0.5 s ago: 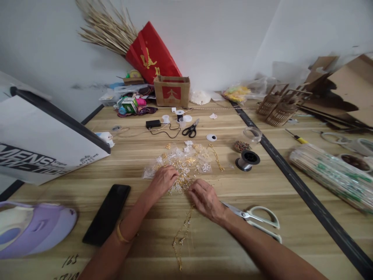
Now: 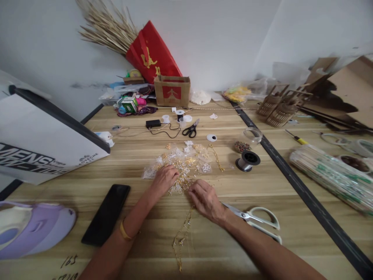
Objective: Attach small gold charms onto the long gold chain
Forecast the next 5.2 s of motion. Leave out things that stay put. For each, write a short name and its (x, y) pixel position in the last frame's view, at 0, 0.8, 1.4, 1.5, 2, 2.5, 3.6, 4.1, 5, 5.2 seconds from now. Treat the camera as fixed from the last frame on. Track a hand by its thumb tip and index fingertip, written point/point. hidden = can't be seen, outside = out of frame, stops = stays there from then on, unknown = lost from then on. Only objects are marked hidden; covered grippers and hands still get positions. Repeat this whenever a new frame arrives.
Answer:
left hand: (178, 175)/(179, 177) (177, 173)/(178, 177) (181, 192)/(180, 193) (181, 193)/(180, 194) (182, 194)/(181, 194) (181, 194)/(181, 194) (183, 197)/(183, 195) stops

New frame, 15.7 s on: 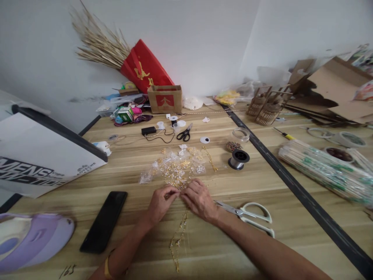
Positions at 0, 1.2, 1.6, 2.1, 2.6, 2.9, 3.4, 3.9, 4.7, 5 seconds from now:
small gold charm: hidden hidden hidden (176, 183) (178, 193) stops
left hand: (178, 194)/(179, 196) (190, 170)/(190, 174) (189, 171)/(190, 176) (177, 183)/(176, 186) (178, 195)/(177, 195) stops

